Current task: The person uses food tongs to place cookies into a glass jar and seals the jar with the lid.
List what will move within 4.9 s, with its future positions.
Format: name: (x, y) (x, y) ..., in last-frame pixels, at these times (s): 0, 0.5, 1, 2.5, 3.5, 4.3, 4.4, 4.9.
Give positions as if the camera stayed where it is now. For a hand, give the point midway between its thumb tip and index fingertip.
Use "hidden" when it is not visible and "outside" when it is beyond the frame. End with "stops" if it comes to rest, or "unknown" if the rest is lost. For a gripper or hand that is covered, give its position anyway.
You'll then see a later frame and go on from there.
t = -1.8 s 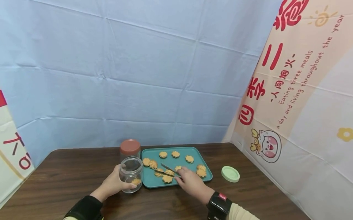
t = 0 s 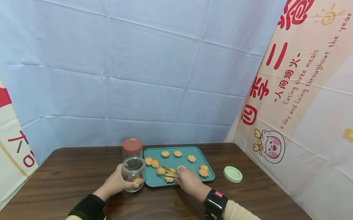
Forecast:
metal food tongs: (172, 174) (173, 170) (174, 168) (171, 161) (159, 161) (153, 163) (152, 163) (155, 162)
swirled butter cookie: (161, 171) (162, 167) (163, 163) (158, 156) (145, 156) (139, 158) (138, 158) (138, 178)
right hand: (180, 179) (181, 175) (182, 172) (179, 166) (168, 166) (161, 168) (161, 168) (165, 166)

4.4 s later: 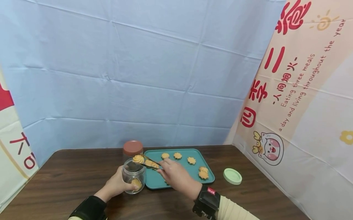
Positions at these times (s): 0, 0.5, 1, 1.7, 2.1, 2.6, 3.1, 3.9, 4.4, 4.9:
metal food tongs: (153, 164) (156, 163) (167, 164) (168, 166) (168, 167) (167, 169) (166, 169) (168, 166) (170, 165) (170, 163)
swirled butter cookie: (138, 159) (139, 179) stops
ridged golden cookie: (155, 166) (155, 166) (155, 166) (155, 166) (155, 166) (155, 166) (156, 165) (158, 162) (160, 160) (159, 157)
right hand: (161, 169) (166, 167) (174, 169) (175, 173) (175, 173) (174, 174) (173, 174) (176, 172) (178, 171) (179, 169)

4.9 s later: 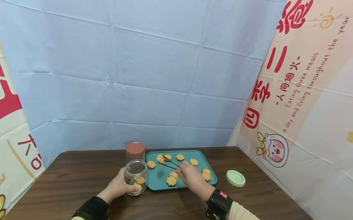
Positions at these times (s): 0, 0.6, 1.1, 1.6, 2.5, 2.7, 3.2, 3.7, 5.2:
metal food tongs: (172, 164) (170, 163) (166, 163) (159, 164) (154, 165) (155, 165) (158, 165) (164, 165) (162, 169)
ridged golden cookie: (161, 158) (159, 157) (155, 156) (146, 158) (132, 182) stops
right hand: (180, 170) (179, 169) (176, 169) (169, 170) (162, 170) (164, 170) (167, 170) (171, 170) (172, 176)

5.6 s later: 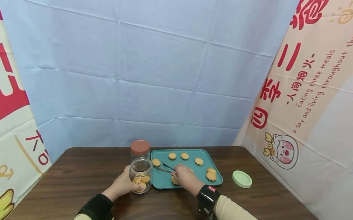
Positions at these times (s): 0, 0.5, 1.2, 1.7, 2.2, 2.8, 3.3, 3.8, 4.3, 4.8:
metal food tongs: (167, 169) (165, 167) (168, 165) (173, 165) (174, 164) (175, 164) (177, 163) (172, 162) (169, 163) (163, 165)
round scalloped cookie: (156, 163) (156, 162) (159, 160) (163, 158) (162, 158) (164, 156) (165, 155) (161, 155) (156, 155) (150, 157)
right hand: (176, 176) (173, 173) (176, 172) (181, 170) (182, 170) (184, 170) (185, 169) (182, 170) (179, 169) (173, 171)

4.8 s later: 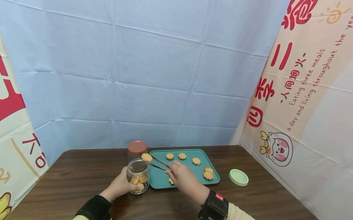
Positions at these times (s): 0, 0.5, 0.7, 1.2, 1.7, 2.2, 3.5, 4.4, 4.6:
metal food tongs: (160, 164) (156, 166) (155, 166) (156, 164) (162, 164) (166, 165) (175, 167) (179, 170) (180, 170)
round scalloped cookie: (147, 158) (143, 159) (142, 159) (143, 181) stops
right hand: (170, 171) (166, 172) (165, 172) (165, 170) (171, 170) (174, 171) (182, 174) (187, 177) (188, 177)

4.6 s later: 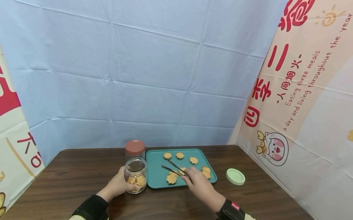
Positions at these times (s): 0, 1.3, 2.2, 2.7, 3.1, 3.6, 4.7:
metal food tongs: (178, 170) (181, 176) (181, 179) (181, 181) (181, 182) (181, 180) (180, 173)
flower-shaped cookie: (172, 178) (172, 178) (172, 178) (172, 178) (171, 178) (171, 176) (169, 168)
right hand: (186, 177) (189, 182) (189, 185) (189, 186) (189, 188) (189, 185) (189, 178)

